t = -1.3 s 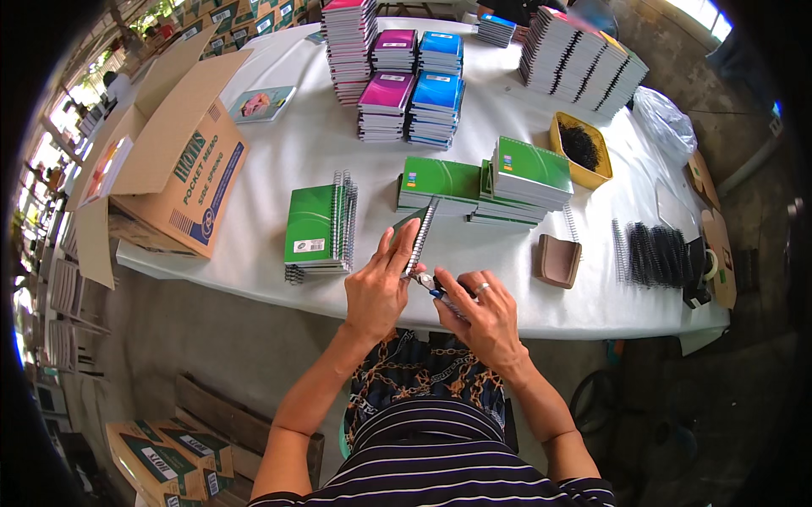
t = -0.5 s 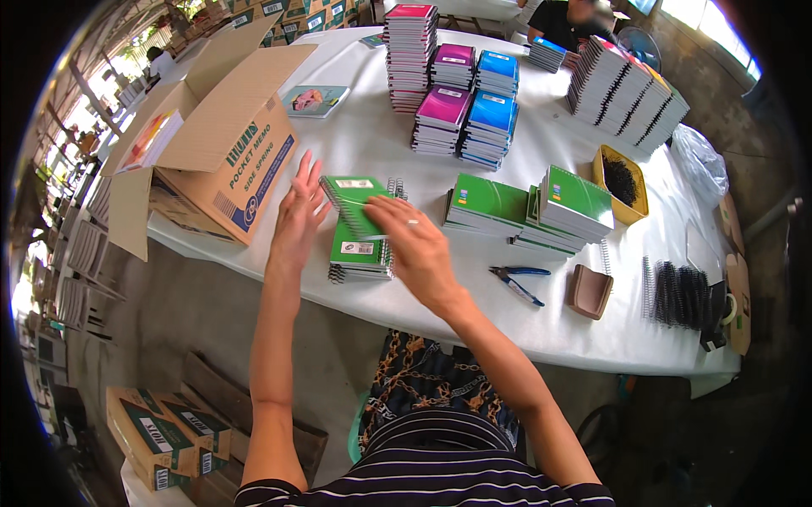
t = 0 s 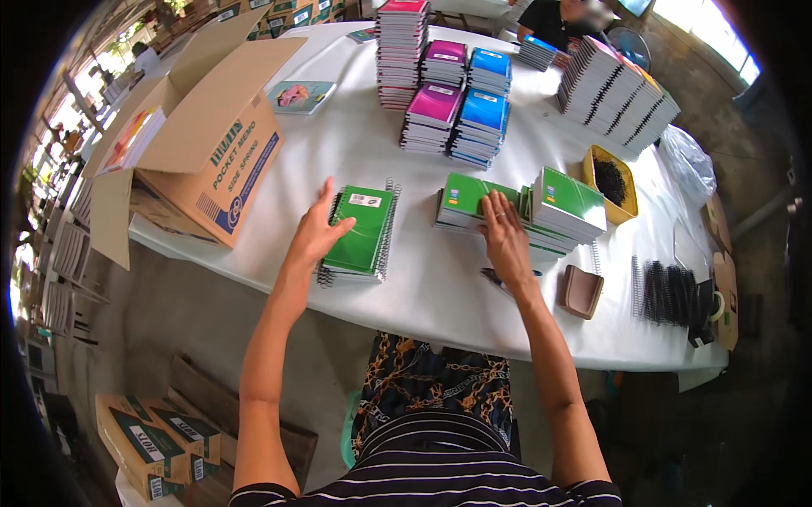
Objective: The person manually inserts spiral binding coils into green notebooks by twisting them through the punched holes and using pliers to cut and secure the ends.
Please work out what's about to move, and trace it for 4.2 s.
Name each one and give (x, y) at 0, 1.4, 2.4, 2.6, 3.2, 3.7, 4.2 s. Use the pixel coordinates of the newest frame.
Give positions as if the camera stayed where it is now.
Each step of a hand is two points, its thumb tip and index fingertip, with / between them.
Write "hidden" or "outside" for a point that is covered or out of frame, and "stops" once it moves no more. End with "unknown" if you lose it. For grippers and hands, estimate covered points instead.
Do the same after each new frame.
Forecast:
green notebook: (480, 196) (475, 296) (462, 295) (463, 296) (460, 299) (462, 314) (457, 301)
curved brown pad: (580, 292) (580, 292) (580, 292) (580, 292) (580, 292) (580, 293) (520, 308)
black spiral coil: (595, 257) (595, 258) (525, 306) (532, 306) (532, 309) (534, 347) (529, 335)
left hand: (348, 216)/(328, 176) (493, 309)/(511, 276) (488, 311)/(507, 274) (492, 310)/(514, 278) (485, 313)/(505, 287) (478, 344)/(502, 322) (463, 323)/(476, 291)
right hand: (484, 223)/(485, 199) (602, 244)/(605, 244) (510, 314)/(510, 302) (511, 310)/(514, 294) (511, 313)/(517, 296) (576, 322)/(578, 292) (534, 324)/(512, 304)

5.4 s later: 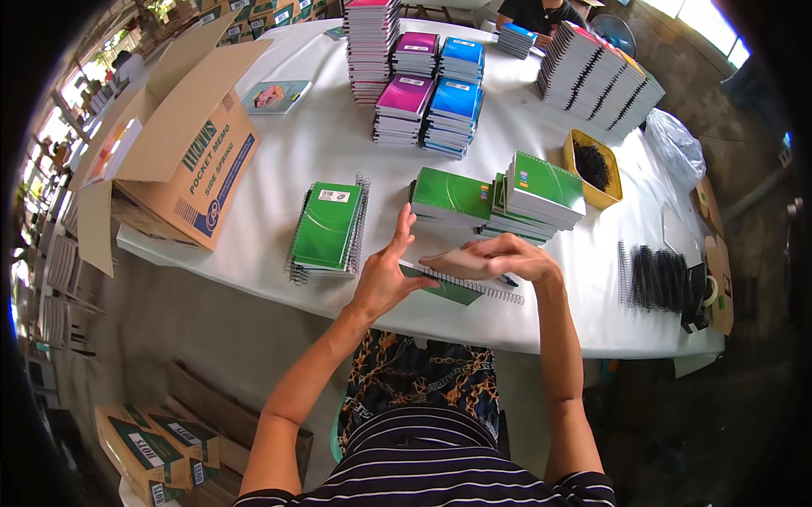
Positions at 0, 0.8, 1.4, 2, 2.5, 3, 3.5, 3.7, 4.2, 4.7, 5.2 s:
green notebook: (441, 285) (440, 287) (428, 277) (442, 268) (420, 237) (358, 195) (324, 222) stops
green notebook: (453, 193) (453, 193) (453, 193) (453, 193) (453, 193) (453, 193) (451, 192) (450, 197) (443, 293) (433, 295) (434, 290)
blue-handled pliers: (504, 278) (504, 278) (504, 278) (492, 265) (448, 293) (479, 271) (506, 275) stops
curved brown pad: (459, 262) (484, 261) (573, 282) stops
black spiral coil: (467, 284) (449, 283) (427, 273) (441, 261) (428, 242) (377, 207) (350, 227) stops
left hand: (439, 287)/(402, 203) (419, 283)/(419, 242) (415, 283)/(417, 232) (427, 279)/(432, 246) (421, 266)/(417, 222) (368, 242)/(369, 190) (400, 289)/(392, 224) (446, 296)/(427, 242) (432, 308)/(443, 263) (465, 301)/(480, 264) (466, 300)/(479, 260)
right hand: (485, 271)/(461, 260) (496, 277)/(485, 257) (443, 279)/(448, 265) (488, 277)/(494, 249) (442, 308)/(441, 275) (478, 279)/(475, 268) (455, 225)/(450, 201) (456, 238)/(458, 216) (448, 305)/(455, 291) (594, 241)/(595, 236) (604, 243)/(606, 233)

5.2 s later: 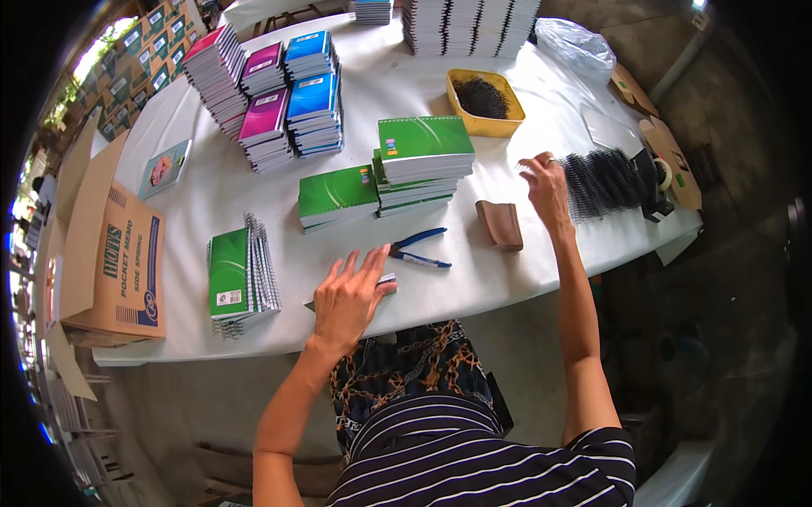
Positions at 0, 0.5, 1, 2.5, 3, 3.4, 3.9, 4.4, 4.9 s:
green notebook: (353, 292) (352, 293) (353, 293) (351, 292) (358, 288) (354, 285) (353, 286) (358, 278) (339, 258)
blue-handled pliers: (416, 248) (416, 248) (416, 248) (416, 248) (416, 248) (416, 248) (416, 248) (416, 248) (401, 262)
curved brown pad: (500, 224) (500, 224) (500, 224) (397, 272) (375, 262) (361, 260) (335, 262) (450, 220) (475, 235)
black spiral coil: (563, 193) (417, 270) (421, 273) (404, 287) (391, 287) (369, 280) (344, 284) (342, 275) (334, 266)
left hand: (392, 287)/(386, 244) (394, 288)/(396, 242) (393, 290)/(402, 252) (362, 303)/(359, 263) (359, 294)/(347, 231) (353, 287)/(295, 216) (348, 287)/(275, 231) (334, 289)/(333, 258) (342, 288)/(321, 253)
right hand: (525, 170)/(524, 160) (413, 274)/(410, 267) (415, 278)/(414, 262) (419, 272)/(401, 265) (399, 257)/(379, 251) (372, 262)/(366, 255) (342, 262)/(336, 254) (452, 239)/(451, 215) (401, 271)/(388, 246)

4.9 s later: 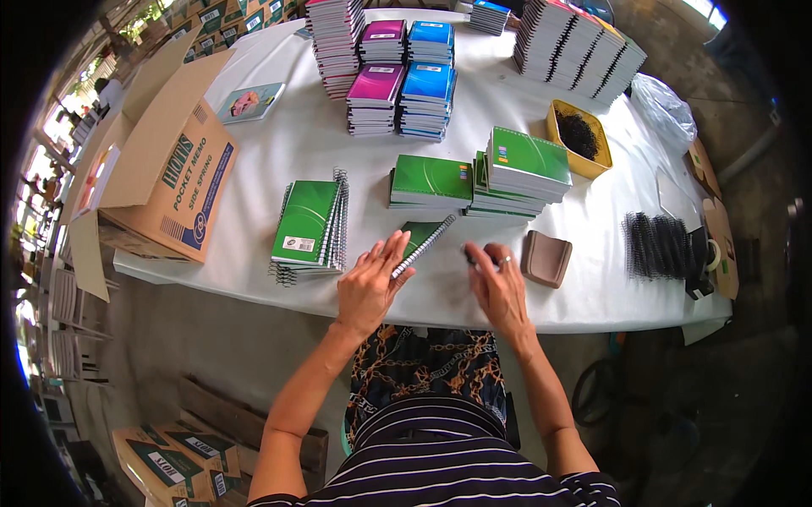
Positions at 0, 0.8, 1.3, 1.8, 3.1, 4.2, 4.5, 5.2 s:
green notebook: (419, 241) (363, 199) (313, 206) (311, 219) stops
green notebook: (433, 176) (433, 176) (433, 176) (431, 176) (420, 282) stops
black spiral coil: (424, 246) (379, 211) (293, 208) (284, 221) stops
black spiral coil: hidden hidden hidden hidden hidden (564, 243) (493, 274) (504, 287)
left hand: (413, 271)/(406, 231) (360, 241)/(370, 199) (259, 201)/(267, 150) (303, 209)/(283, 172) (446, 295)/(467, 246) (450, 288)/(465, 251) (454, 289)/(472, 251) (451, 290)/(472, 258)
right hand: (471, 272)/(468, 245) (474, 262)/(472, 255) (340, 233)/(318, 193) (431, 195)/(428, 164) (429, 295)/(439, 267) (551, 255)/(550, 239) (480, 282)/(481, 266) (478, 291)/(481, 273)

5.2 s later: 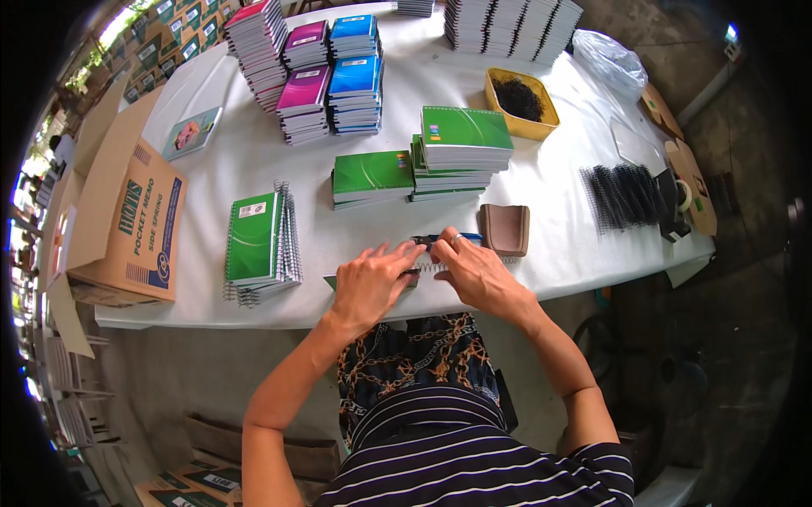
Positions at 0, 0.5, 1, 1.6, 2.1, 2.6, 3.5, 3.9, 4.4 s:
green notebook: (372, 279) (371, 280) (371, 280) (372, 282) (361, 281) (375, 271) (373, 270) (373, 270) (357, 243)
curved brown pad: (504, 229) (504, 229) (504, 229) (505, 229) (430, 249) (395, 251) (373, 243) (431, 227) (486, 225)
black spiral coil: (462, 266) (459, 267) (451, 269) (450, 284) (435, 278) (410, 262) (378, 261) (379, 261) (359, 238)
left hand: (410, 280)/(423, 244) (412, 283)/(421, 249) (412, 286)/(420, 249) (414, 297)/(420, 257) (387, 289)/(384, 245) (378, 277)/(363, 212) (367, 271)/(302, 220) (361, 274)/(341, 228) (356, 257)/(341, 230)
right hand: (436, 276)/(436, 257) (438, 273)/(436, 258) (437, 276)/(434, 264) (511, 258)/(501, 221) (473, 250)/(439, 247) (420, 252)/(403, 247) (393, 250)/(388, 247) (452, 241)/(434, 225) (438, 255)/(433, 228)

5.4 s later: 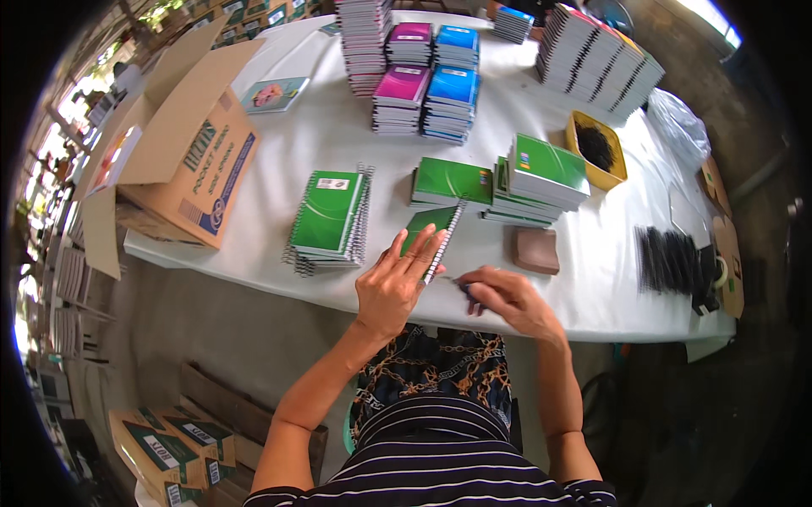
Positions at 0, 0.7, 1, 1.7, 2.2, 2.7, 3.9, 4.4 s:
green notebook: (429, 234) (324, 205) stops
green notebook: (454, 179) (454, 182) (451, 184) (449, 272) (452, 283) (441, 282) stops
blue-handled pliers: (468, 292) (500, 274) stops
black spiral coil: (444, 242) (351, 206) stops
black spiral coil: hidden hidden hidden hidden hidden (631, 249) (514, 279) (503, 282)
left hand: (435, 267)/(441, 230) (418, 286)/(421, 233) (451, 280)/(443, 228) (437, 293)/(446, 256) (470, 293)/(473, 235) (473, 290)/(483, 247) stops
right hand: (473, 289)/(461, 286) (457, 213)/(452, 193) (459, 211)/(451, 197) (485, 283)/(504, 253) (453, 299)/(461, 279) (634, 242)/(639, 237) (501, 288)/(497, 270) (495, 290)/(493, 275)

